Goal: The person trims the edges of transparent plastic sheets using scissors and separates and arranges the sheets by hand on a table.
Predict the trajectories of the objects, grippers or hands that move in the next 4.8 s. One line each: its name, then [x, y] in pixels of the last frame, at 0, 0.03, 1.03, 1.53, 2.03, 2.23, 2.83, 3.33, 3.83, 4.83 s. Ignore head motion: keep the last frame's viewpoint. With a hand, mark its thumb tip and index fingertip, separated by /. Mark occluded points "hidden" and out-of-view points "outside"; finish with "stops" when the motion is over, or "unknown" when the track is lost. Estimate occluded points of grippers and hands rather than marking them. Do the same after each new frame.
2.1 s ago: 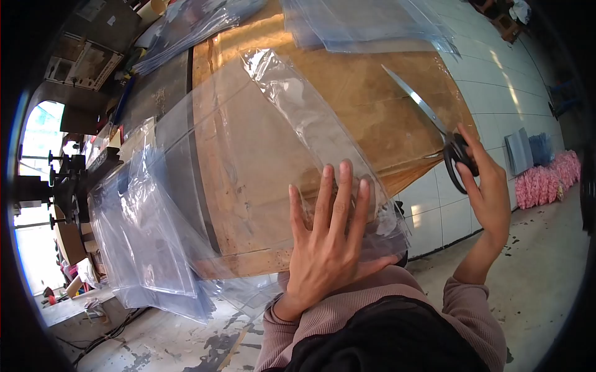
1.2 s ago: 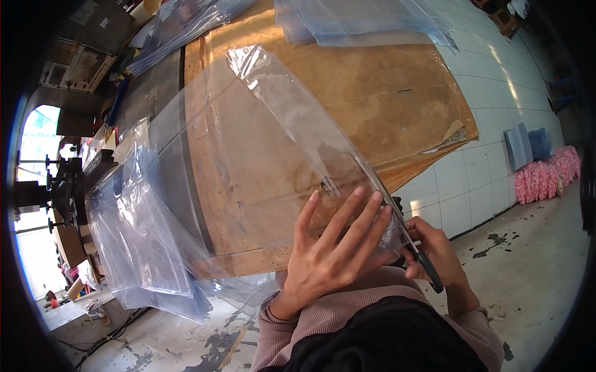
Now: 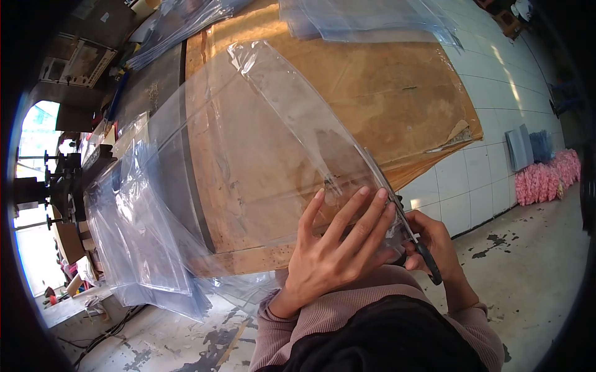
black-handled scissors: [406, 226] [406, 226] [408, 221] [408, 220] [405, 218] [405, 218] [406, 218] [408, 218] [452, 134] [422, 100]
left hand: [388, 250]/[391, 208] [388, 250]/[391, 208] [375, 250]/[376, 195] [368, 244]/[383, 208] [370, 246]/[386, 213] [371, 247]/[387, 213] [368, 250]/[385, 214] [368, 251]/[385, 215] [368, 261]/[377, 229] [364, 266]/[367, 237]
right hand: [401, 273]/[396, 221] [401, 273]/[396, 221] [407, 267]/[399, 221] [407, 265]/[399, 224] [399, 262]/[395, 215] [397, 263]/[396, 215] [404, 265]/[399, 219] [398, 264]/[400, 218] [452, 173]/[470, 132] [391, 177]/[385, 174]

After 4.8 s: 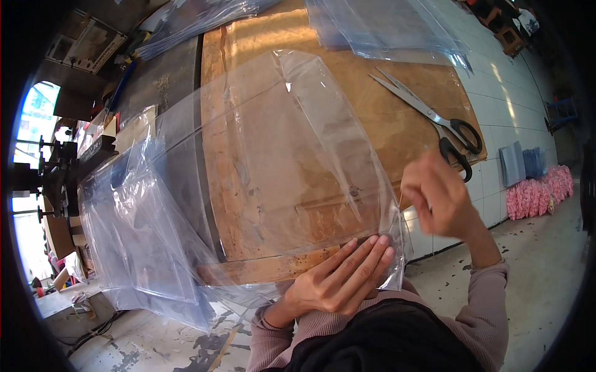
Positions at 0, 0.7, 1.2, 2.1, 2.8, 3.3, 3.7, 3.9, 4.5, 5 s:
transparent plastic sheet: [270, 181] [276, 182] [278, 181] [295, 182] [313, 186] [315, 182] [314, 182] [313, 180] [424, 1] [388, 14]
left hand: [382, 275]/[385, 248] [388, 285]/[395, 258] [386, 277]/[394, 251] [252, 308]/[219, 308] [232, 309]/[216, 302] [231, 310]/[230, 294] [246, 301]/[250, 293] [242, 302]/[245, 297] [253, 307]/[259, 282] [269, 277]/[269, 254]
right hand: [410, 193]/[408, 190] outside [506, 29]/[507, 32] [404, 216]/[417, 209] [432, 199]/[429, 201] [430, 198]/[427, 200] [420, 212]/[419, 205] [420, 225]/[417, 213] [500, 7]/outside outside

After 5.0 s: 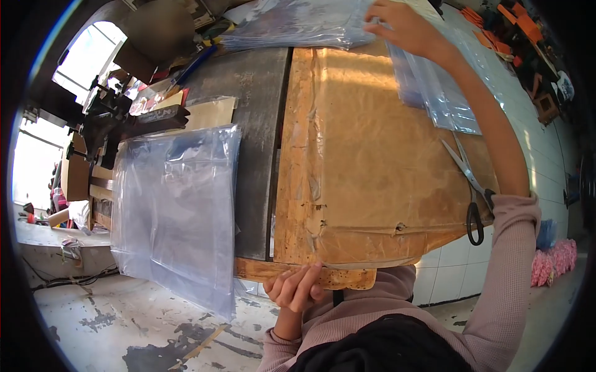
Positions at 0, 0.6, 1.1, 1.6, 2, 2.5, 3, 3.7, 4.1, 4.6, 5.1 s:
black-handled scissors: [471, 180] [471, 180] [471, 180] [471, 180] [471, 180] [471, 180] [471, 180] [471, 180] [477, 179] [459, 259] [417, 292]
transparent plastic sheet: [298, 23] [286, 24] [390, 127] [398, 170] [389, 184] [393, 179] [308, 134] [305, 181] [299, 175] [300, 172] [300, 179]
left hand: [312, 283]/[315, 263] [314, 285]/[317, 265] [308, 284]/[308, 262] [325, 251]/[299, 231] [312, 243]/[300, 239] [301, 247]/[297, 242] outside [390, 263]/[394, 246] [376, 266]/[391, 248] stops
right hand: [367, 28]/[369, 21] [332, 4]/outside [491, 40]/[488, 30] [501, 179]/[501, 167] [471, 230]/[473, 221] [445, 244]/[458, 230] [307, 337]/[402, 322] [465, 253]/[474, 241] [490, 220]/[494, 192] [455, 302]/[444, 270] [420, 325]/[409, 307]

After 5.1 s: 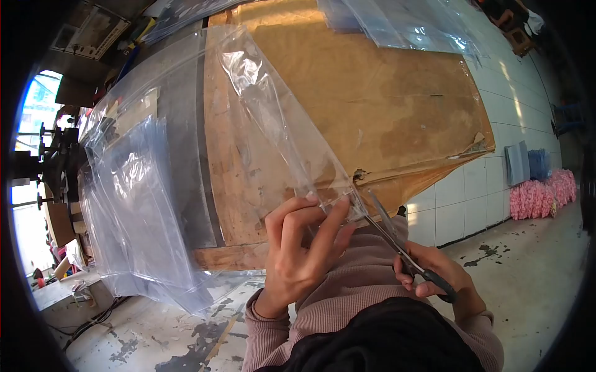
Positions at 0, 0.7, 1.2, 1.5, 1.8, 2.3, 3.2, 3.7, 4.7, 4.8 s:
black-handled scissors: [402, 253] [376, 235] [376, 229] [375, 224] [376, 226] [374, 218] [370, 230] [421, 201] [428, 103] [428, 103]
transparent plastic sheet: [219, 149] [207, 158] [208, 161] [210, 160] [210, 159] [211, 161] [211, 158] [206, 162] [215, 168] [214, 168]
left hand: [342, 230]/[345, 206] [333, 228]/[349, 208] [317, 228]/[349, 201] [320, 224]/[348, 200] [318, 228]/[346, 204] [322, 233]/[350, 205] [323, 241]/[345, 205] [319, 234]/[330, 210] [332, 279]/[335, 265] [331, 279]/[334, 267]
right hand: [412, 295]/[397, 271] [371, 297]/[368, 248] [380, 292]/[371, 241] [375, 292]/[369, 242] [378, 292]/[371, 241] [383, 287]/[367, 241] [369, 293]/[364, 244] [402, 253]/[421, 203] [358, 274]/[357, 266] [356, 275]/[356, 267]

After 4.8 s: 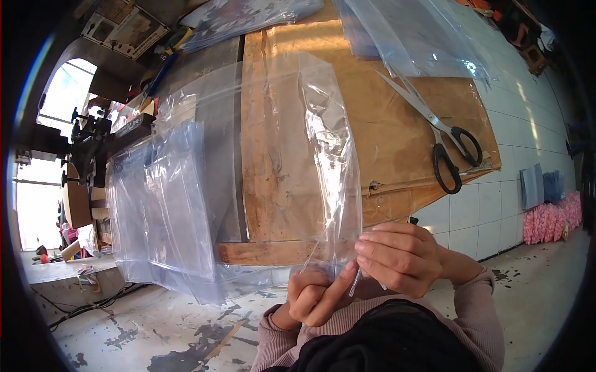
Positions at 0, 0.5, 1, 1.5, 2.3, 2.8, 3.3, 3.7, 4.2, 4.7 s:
transparent plastic sheet: [251, 167] [275, 160] [276, 162] [298, 170] [297, 168] [300, 169] [291, 158] [291, 173] outside [282, 173]
left hand: [343, 277]/[348, 263] [332, 261]/[335, 248] [324, 265]/[320, 248] [361, 274]/[360, 266] [377, 264]/[383, 259] [375, 264]/[382, 259] [378, 263]/[386, 257] [379, 262]/[386, 257] [379, 271]/[392, 261] [379, 256]/[385, 236]
right hand: [367, 268]/[367, 260] [459, 175]/[455, 166] [520, 143]/[524, 136] [404, 168]/[398, 147] [399, 192]/[399, 177] [400, 187]/[412, 186] [401, 176]/[409, 171] [401, 69]/[391, 63] unknown

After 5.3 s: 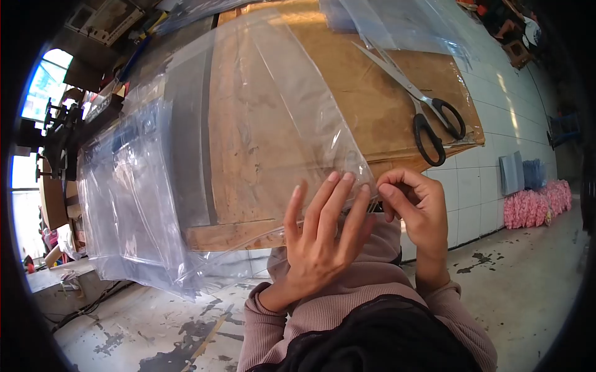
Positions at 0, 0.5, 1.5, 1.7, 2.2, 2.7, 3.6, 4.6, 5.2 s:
black-handled scissors: [416, 95] [418, 96] [402, 213] [399, 208] [400, 205] [399, 204] [402, 201] [398, 197] [399, 196]
transparent plastic sheet: [251, 139] [247, 147] [261, 148] [260, 151] stops
left hand: [361, 215]/[360, 188] [357, 216]/[358, 193] [367, 207]/[374, 182] [366, 206]/[376, 182] [361, 211]/[379, 181] [367, 202]/[377, 181] [360, 219]/[381, 182] [375, 201]/[378, 183] [369, 214]/[382, 182]
right hand: [379, 192]/[377, 190] [442, 127]/[441, 95] [389, 255]/[398, 224] [388, 254]/[397, 220] [394, 250]/[400, 218] [394, 254]/[400, 217] [394, 256]/[402, 217] [395, 252]/[397, 208] [392, 249]/[397, 207]

